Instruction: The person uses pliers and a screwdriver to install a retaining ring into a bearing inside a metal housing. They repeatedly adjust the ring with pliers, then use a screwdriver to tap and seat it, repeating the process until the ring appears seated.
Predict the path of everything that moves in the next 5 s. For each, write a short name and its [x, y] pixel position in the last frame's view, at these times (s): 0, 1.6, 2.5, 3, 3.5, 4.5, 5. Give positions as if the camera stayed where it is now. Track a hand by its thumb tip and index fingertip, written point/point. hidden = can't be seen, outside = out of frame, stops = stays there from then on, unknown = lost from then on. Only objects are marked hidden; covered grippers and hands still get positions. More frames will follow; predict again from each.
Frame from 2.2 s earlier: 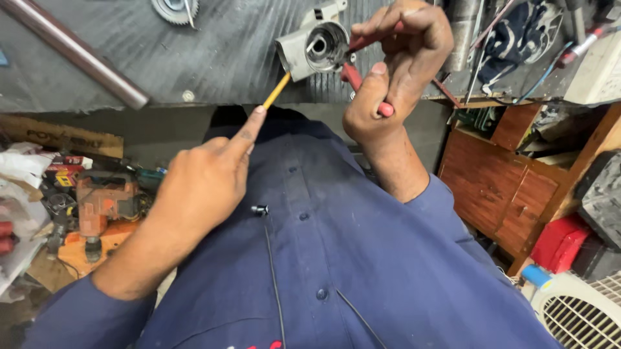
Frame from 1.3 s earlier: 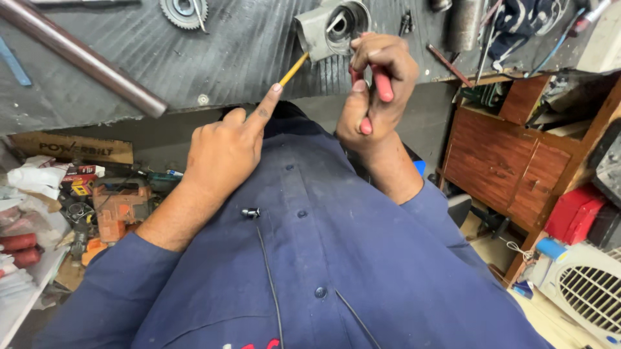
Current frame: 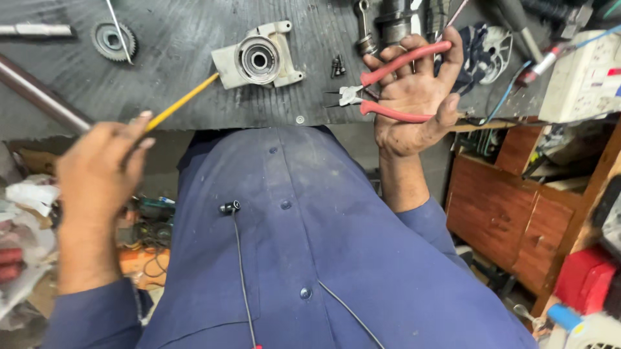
grey metal gear housing: [257, 58] [269, 67] [273, 62] [278, 65] [280, 67] [280, 66] [283, 73]
red-handled circlip pliers: [376, 93] [271, 64] [263, 67] [270, 65] stops
long yellow-shaft screwdriver: [165, 114] [154, 37] stops
small green-handled screwdriver: hidden hidden [221, 52] [214, 42] [220, 43] [240, 37] [249, 34]
small steel ball bearing: [259, 60] [274, 67] hidden hidden hidden hidden hidden
right hand: [454, 99]/[452, 34] [277, 105]/[345, 21] [259, 135]/[307, 26] [270, 117]/[322, 22] [262, 91]/[302, 34] [266, 82]/[298, 32] [267, 90]/[301, 40]

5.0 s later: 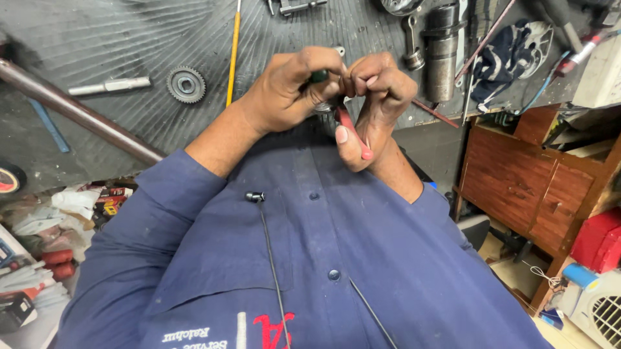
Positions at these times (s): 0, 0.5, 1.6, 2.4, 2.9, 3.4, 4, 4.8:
grey metal gear housing: [328, 89] [329, 88] [325, 89] [329, 95] [323, 97] [319, 92] [322, 106] [322, 107]
small green-handled screwdriver: [319, 77] [317, 90] hidden hidden hidden hidden [314, 80] hidden
left hand: [337, 88]/[338, 69] [319, 97]/[330, 93] [295, 94]/[294, 104] [303, 93]/[300, 100] [288, 71]/[302, 84] [295, 87]/[304, 89] [320, 92]/[328, 80] [336, 34]/[332, 69]
right hand: [339, 128]/[375, 85] [341, 130]/[381, 84] [342, 123]/[377, 90] [344, 113]/[377, 80] [347, 110]/[382, 76] [354, 105]/[393, 70] stops

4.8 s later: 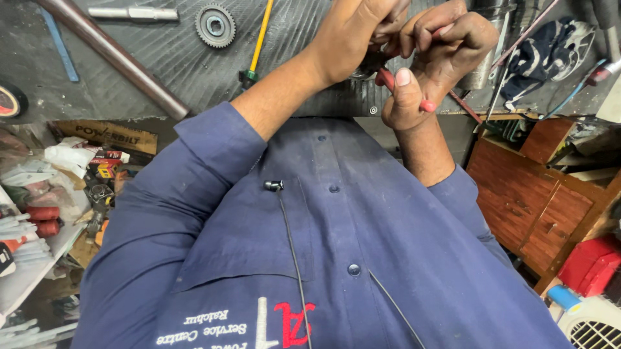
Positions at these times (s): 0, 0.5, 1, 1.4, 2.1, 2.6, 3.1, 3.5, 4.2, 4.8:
grey metal gear housing: [363, 71] [363, 65] [364, 59] [364, 54] [353, 51] [349, 54] [359, 51] [368, 42] [362, 44] [377, 55]
red-handled circlip pliers: [387, 68] [388, 68] [388, 70] [388, 67] [391, 68] [385, 78] [398, 74] [400, 63] [450, 56] [450, 56]
small green-handled screwdriver: hidden hidden hidden hidden hidden [347, 73] [361, 65] [360, 55] [348, 70] [347, 71]
small steel ball bearing: hidden hidden hidden hidden [354, 54] [353, 56] [364, 51] [366, 44] hidden hidden
left hand: outside/[378, 32] outside/[395, 22] unknown
right hand: [399, 70]/[444, 33] [398, 70]/[444, 33] [397, 70]/[445, 32] [397, 71]/[443, 34] [396, 73]/[446, 38] [376, 101]/[446, 43] [391, 108]/[504, 40] [363, 114]/[473, 4] [353, 68]/[391, 7] [376, 102]/[389, 2]

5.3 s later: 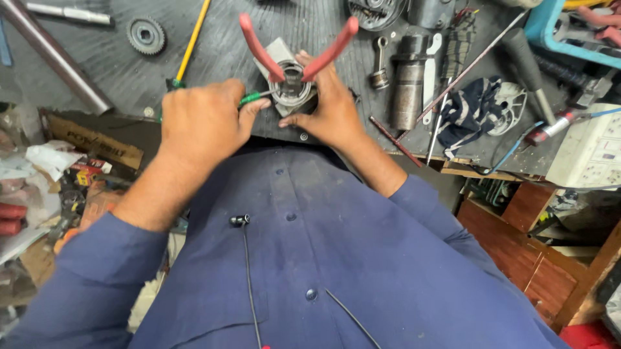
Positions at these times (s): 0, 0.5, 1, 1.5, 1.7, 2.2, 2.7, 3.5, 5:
grey metal gear housing: [288, 82] [294, 87] [293, 90] [293, 90] [293, 90] [290, 86] [284, 88] [278, 93] [274, 95]
red-handled circlip pliers: [294, 70] [294, 70] [294, 70] [344, 45] [348, 47] [345, 63] stops
small green-handled screwdriver: [256, 96] [263, 100] [257, 86] [278, 83] [273, 84] [263, 87] [252, 89] [243, 90] [241, 115]
small steel ball bearing: hidden hidden hidden [283, 82] [283, 82] [287, 83] [284, 88] [275, 96] [273, 100]
left hand: [263, 103]/[233, 106] [267, 111]/[245, 96] [267, 97]/[260, 83] [257, 93]/[257, 88] [249, 92]/[251, 86] [247, 78]/[244, 73] [259, 98]/[228, 87] [253, 100]/[227, 91] [252, 119]/[241, 110]
right hand: [278, 126]/[300, 55] [277, 125]/[310, 59] [299, 122]/[341, 50] [413, 48]/[386, 53] [397, 64]/[392, 52] [268, 128]/[316, 81] [266, 120]/[310, 80] [255, 102]/[297, 48] [245, 106]/[295, 52]

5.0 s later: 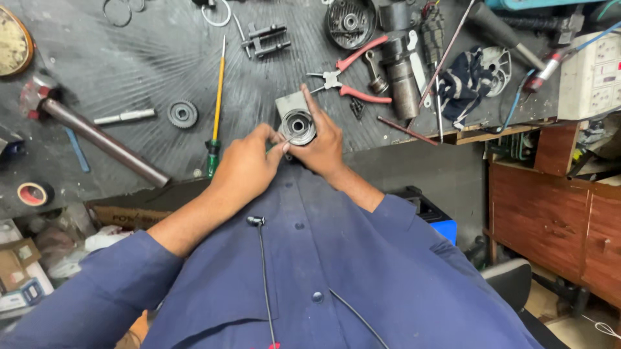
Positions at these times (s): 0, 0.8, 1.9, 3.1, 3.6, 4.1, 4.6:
grey metal gear housing: [296, 122] [299, 126] [304, 127] [306, 128] [307, 115] [286, 134] [281, 110]
small green-handled screwdriver: [276, 146] [277, 149] [274, 151] [248, 129] [232, 100] stops
left hand: [286, 146]/[274, 142] [287, 151]/[271, 139] [283, 157]/[272, 146] [254, 143]/[248, 123] [281, 142]/[271, 113] [280, 165]/[275, 112] [228, 167]/[202, 128]
right hand: [275, 139]/[306, 82] [275, 147]/[303, 78] [279, 146]/[318, 79] [321, 135]/[331, 79] [303, 143]/[332, 84] [294, 159]/[300, 106] [282, 139]/[295, 82]

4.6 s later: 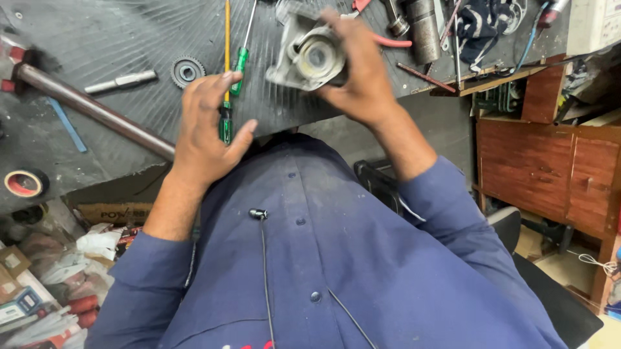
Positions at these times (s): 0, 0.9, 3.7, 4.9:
grey metal gear housing: [309, 53] [347, 64] [321, 79] [337, 78]
left hand: [254, 125]/[229, 75] [249, 132]/[252, 114] [186, 66]/[167, 47] [321, 92]/[318, 66]
right hand: [310, 88]/[331, 12] [336, 78]/[344, 59] [372, 100]/[367, 91] [347, 106]/[351, 88]

